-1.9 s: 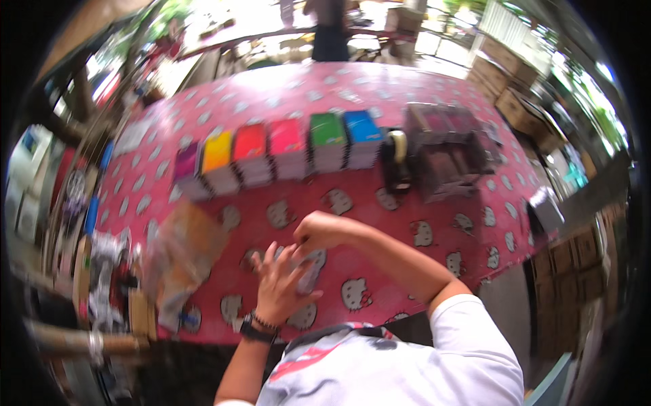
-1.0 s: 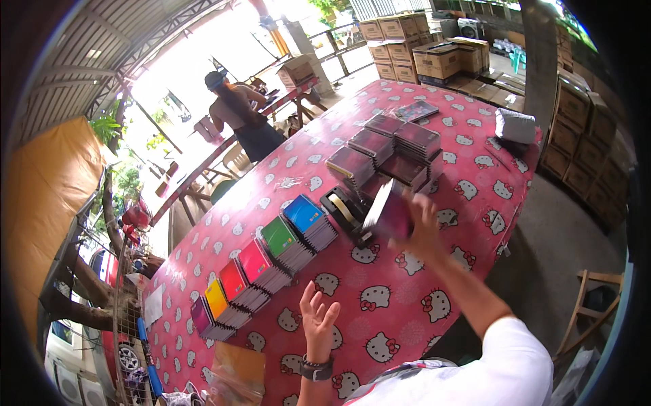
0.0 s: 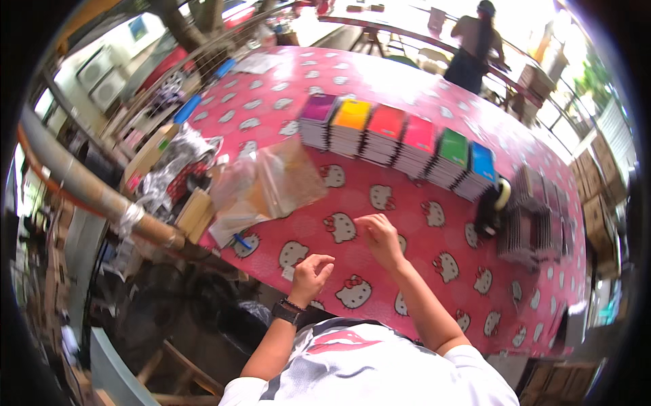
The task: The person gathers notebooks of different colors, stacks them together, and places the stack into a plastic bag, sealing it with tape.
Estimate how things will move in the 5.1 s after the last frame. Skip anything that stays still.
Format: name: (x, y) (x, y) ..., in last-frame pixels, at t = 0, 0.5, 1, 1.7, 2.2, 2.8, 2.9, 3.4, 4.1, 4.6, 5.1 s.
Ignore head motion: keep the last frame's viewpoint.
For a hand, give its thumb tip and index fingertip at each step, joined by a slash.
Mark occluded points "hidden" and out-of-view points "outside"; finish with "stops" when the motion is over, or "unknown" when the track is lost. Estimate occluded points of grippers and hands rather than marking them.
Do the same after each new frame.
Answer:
clear plastic wrapper: hidden (224, 198) (307, 137) (363, 217) (355, 205) (332, 210) (345, 218) stops
purple spiral notebook: (318, 107) (318, 107) (318, 107) (318, 107) (318, 107) (318, 107) (316, 104) (300, 111) (346, 240) (361, 236) (354, 237)
left hand: (330, 266)/(329, 260) (259, 284)/(257, 279) (263, 220)/(253, 204) (327, 228)/(315, 206) (360, 215)/(364, 198) (352, 241)/(355, 231) (354, 246)/(358, 235) (344, 231)/(334, 208) (346, 237)/(342, 227) (361, 230)/(357, 222) (348, 228)/(350, 224)
right hand: (363, 230)/(358, 223) (252, 225)/(250, 224) (376, 144)/(377, 141) (326, 267)/(323, 254) (345, 257)/(352, 229) (314, 146)/(310, 133) (301, 131)/(295, 116) (320, 102)/(318, 98) (339, 135)/(334, 126) (328, 130)/(329, 128) (335, 119)/(334, 109)

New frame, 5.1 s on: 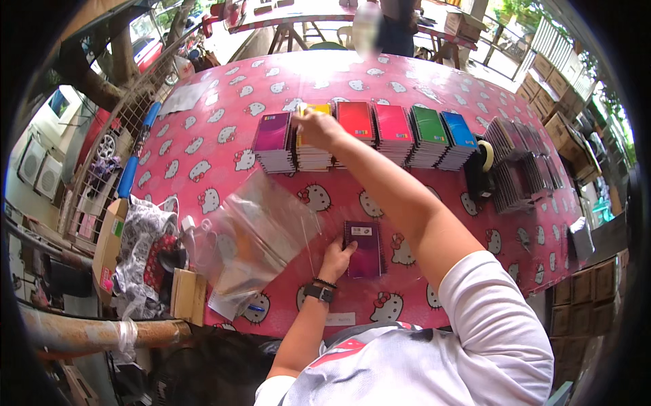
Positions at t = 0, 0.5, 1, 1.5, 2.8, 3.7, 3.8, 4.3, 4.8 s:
purple spiral notebook: (363, 249) (359, 258) (353, 236) (351, 238) hidden hidden hidden hidden hidden
yellow spiral notebook: (315, 114) (380, 234) (375, 248) (373, 248) (361, 264) (366, 264) (355, 265) hidden hidden
red spiral notebook: (355, 119) (355, 119) (355, 119) (353, 121) (375, 240) (382, 240) (369, 240) hidden hidden
pink spiral notebook: (393, 123) (393, 123) (393, 123) (393, 123) (396, 121) (399, 118) (381, 116) (376, 239) (376, 257)
left hand: (355, 243)/(353, 236) (344, 233)/(350, 234) (363, 249)/(358, 240) (360, 249)/(356, 240) (359, 243)/(350, 239) (368, 241)/(358, 235) (357, 240)/(346, 237) (370, 245)/(353, 225) (376, 258)/(362, 231)
right hand: (302, 130)/(297, 120) (384, 195)/(376, 196) (367, 139)/(366, 130) (359, 138)/(363, 122) (408, 129)/(412, 124) (399, 127)/(416, 118) (384, 124)/(397, 117) (391, 241)/(409, 211) (383, 260)/(384, 225)

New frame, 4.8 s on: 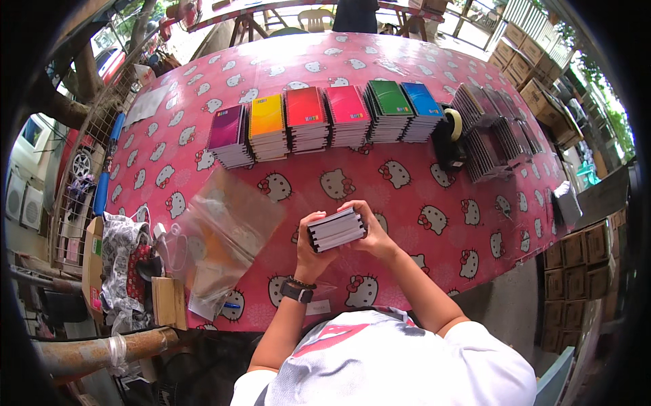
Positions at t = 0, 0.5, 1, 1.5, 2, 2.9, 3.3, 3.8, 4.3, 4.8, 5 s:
clear plastic wrapper: (347, 240) (347, 240) (347, 240) (347, 240) (347, 240) (347, 240) (351, 235) (355, 230) (359, 227) stops
pink spiral notebook: (340, 244) (332, 229) (323, 233) (326, 230) (318, 210) (307, 210) hidden hidden hidden hidden hidden
green spiral notebook: (389, 97) (389, 97) (372, 93) (360, 205) (323, 237) (322, 204) hidden hidden hidden hidden hidden
blue spiral notebook: (421, 98) (421, 98) (421, 98) (421, 98) (421, 98) (340, 236) (344, 254) (342, 260) (332, 228) (333, 237) (333, 239)
left hand: (341, 244)/(322, 218) (332, 224)/(325, 224) (316, 226)/(315, 226) (314, 224)/(317, 229) (319, 232)/(320, 230) (327, 233)/(317, 217) (330, 258)/(312, 225) (341, 258)/(315, 231) (329, 218)/(313, 222) (334, 227)/(304, 230) (332, 224)/(292, 226)
right hand: (347, 245)/(345, 209) (407, 101)/(412, 97) (378, 111)/(384, 88) (364, 172)/(350, 160) (382, 162)/(381, 151) (325, 221)/(339, 183) (349, 258)/(340, 218) (343, 259)/(337, 220) (375, 206)/(380, 204) (375, 215)/(377, 207) (370, 225)/(366, 203)

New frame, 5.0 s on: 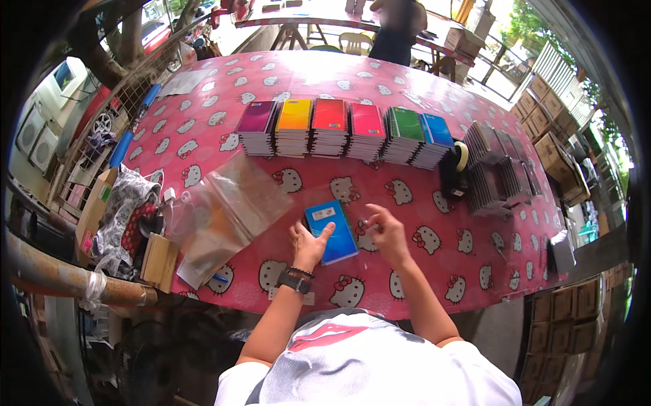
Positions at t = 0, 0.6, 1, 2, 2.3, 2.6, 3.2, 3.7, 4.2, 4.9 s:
clear plastic wrapper: (356, 225) (351, 225) (338, 218) (327, 234) (325, 233) (323, 234) (319, 232) (321, 229) (317, 233) (317, 237)
blue spiral notebook: (332, 231) (330, 231) (329, 231) (323, 235) (321, 236) (320, 236) stops
left hand: (333, 223)/(295, 220) (343, 239)/(295, 209) (341, 244)/(295, 211) (322, 243)/(296, 212) (318, 243)/(295, 213) (319, 246)/(296, 218) (320, 235)/(291, 217) (315, 239)/(288, 215) (309, 233)/(294, 218) (312, 245)/(296, 229)
right hand: (367, 231)/(368, 209) (363, 221)/(366, 217) (332, 185)/(328, 173) (332, 225)/(341, 201) (324, 197)/(323, 198) (348, 206)/(352, 203) (323, 240)/(336, 209) (329, 192)/(322, 184) (322, 242)/(318, 218) (324, 239)/(320, 215)

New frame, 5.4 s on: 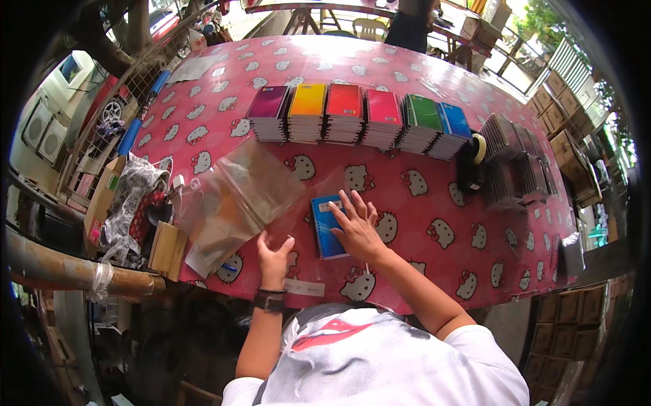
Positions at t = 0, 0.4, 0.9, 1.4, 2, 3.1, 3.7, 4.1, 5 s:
clear plastic wrapper: (325, 225) (323, 219) (325, 222) (335, 225) (335, 229) (338, 227) (336, 227) (338, 226) (344, 230)
blue spiral notebook: (332, 225) (331, 223) (331, 227) (335, 226) (334, 229) (338, 227) (336, 228) (338, 226) (345, 247)
left hand: (291, 238)/(269, 229) (328, 247)/(337, 237) (295, 204)/(281, 198) (319, 240)/(319, 218) (329, 242)/(325, 208) (338, 241)/(335, 208) (338, 241)/(335, 205) (318, 249)/(306, 220) (349, 251)/(320, 205)
right hand: (337, 228)/(331, 203) (312, 223)/(326, 221) (319, 222)/(326, 222) (330, 228)/(329, 224) (331, 257)/(328, 203) (491, 171)/(491, 175) (327, 218)/(340, 219) (365, 238)/(364, 218) (348, 255)/(361, 196)

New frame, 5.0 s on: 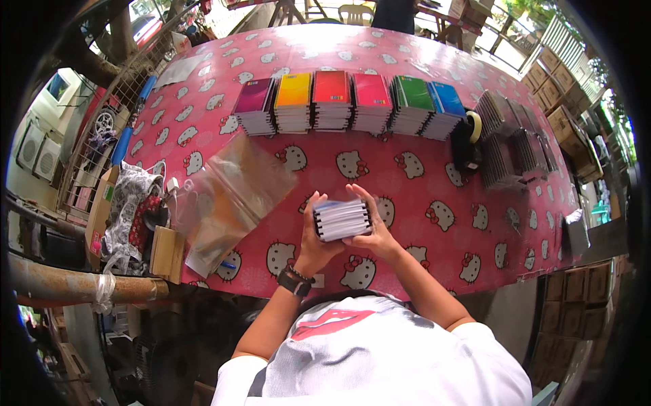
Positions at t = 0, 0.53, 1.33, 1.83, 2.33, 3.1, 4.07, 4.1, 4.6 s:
blue spiral notebook: (343, 235) (339, 230) (348, 225) (342, 223) (339, 222) (340, 223) (337, 227) stops
left hand: (347, 240)/(315, 195) (327, 259)/(328, 227) (321, 261)/(354, 230) (322, 260)/(350, 230) (322, 267)/(350, 229) (342, 244)/(322, 200) (342, 242)/(335, 216) (346, 249)/(341, 221) (351, 262)/(349, 226)
right hand: (346, 244)/(355, 183) (374, 251)/(354, 227) (492, 149)/(498, 150) (477, 168)/(476, 173) (331, 214)/(349, 207) (344, 210)/(342, 200) (337, 212)/(341, 207) (337, 211)/(341, 207) (485, 147)/(485, 149)

